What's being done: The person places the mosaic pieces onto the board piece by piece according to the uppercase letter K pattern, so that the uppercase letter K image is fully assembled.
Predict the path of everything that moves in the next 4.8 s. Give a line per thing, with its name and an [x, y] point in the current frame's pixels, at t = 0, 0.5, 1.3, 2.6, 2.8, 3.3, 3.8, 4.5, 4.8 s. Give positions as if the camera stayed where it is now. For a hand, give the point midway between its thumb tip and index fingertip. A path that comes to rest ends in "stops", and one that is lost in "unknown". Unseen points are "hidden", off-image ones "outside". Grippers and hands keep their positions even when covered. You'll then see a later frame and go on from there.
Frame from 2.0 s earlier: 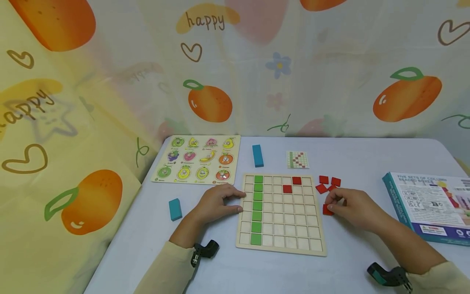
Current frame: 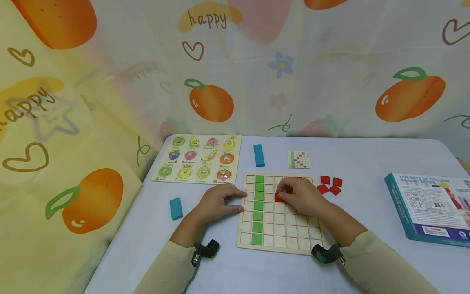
red square mosaic tile: [335, 190] [335, 190] [335, 190] [336, 190] [335, 190] [335, 191] [327, 191] [302, 193] [293, 195]
right hand: [273, 194] [273, 196] [283, 192] [332, 191] [332, 192] [334, 190] [325, 188] [302, 190] [291, 192]

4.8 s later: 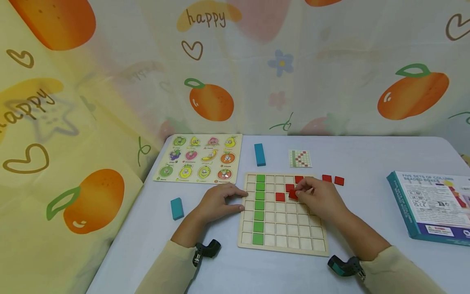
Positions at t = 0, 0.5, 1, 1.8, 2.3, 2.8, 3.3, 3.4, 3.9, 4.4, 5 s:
red square mosaic tile: [294, 194] [278, 199] [270, 205] stops
right hand: [292, 191] [277, 197] [266, 203] [265, 206] [271, 201] [299, 190] [320, 185] stops

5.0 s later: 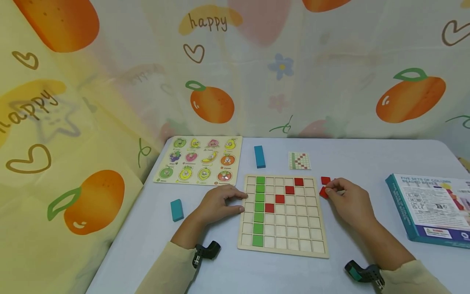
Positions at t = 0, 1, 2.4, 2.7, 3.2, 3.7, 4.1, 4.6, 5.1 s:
red square mosaic tile: [324, 193] [296, 207] [280, 219] stops
right hand: [322, 188] [293, 203] [275, 218] [274, 219] [275, 216] [291, 204] [308, 189] [328, 181] [332, 182]

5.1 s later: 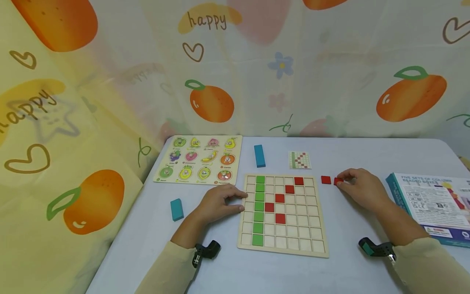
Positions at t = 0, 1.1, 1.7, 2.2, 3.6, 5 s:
red square mosaic tile: [338, 181] [334, 187] [317, 202] [303, 214] [292, 231] [292, 231]
right hand: [332, 181] [330, 184] [313, 198] [299, 211] [286, 230] [308, 193]

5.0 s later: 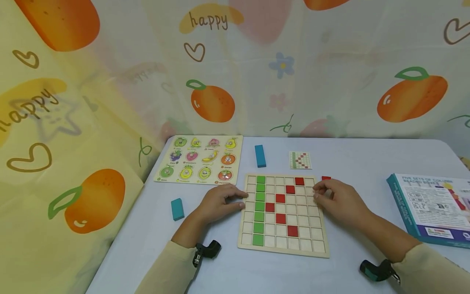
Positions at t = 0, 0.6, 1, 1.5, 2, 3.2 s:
red square mosaic tile: [326, 178] [326, 180] [327, 181] [327, 184] [326, 195] [306, 245]
right hand: [309, 193] [320, 180] [320, 182] [322, 183] [322, 194] [301, 242]

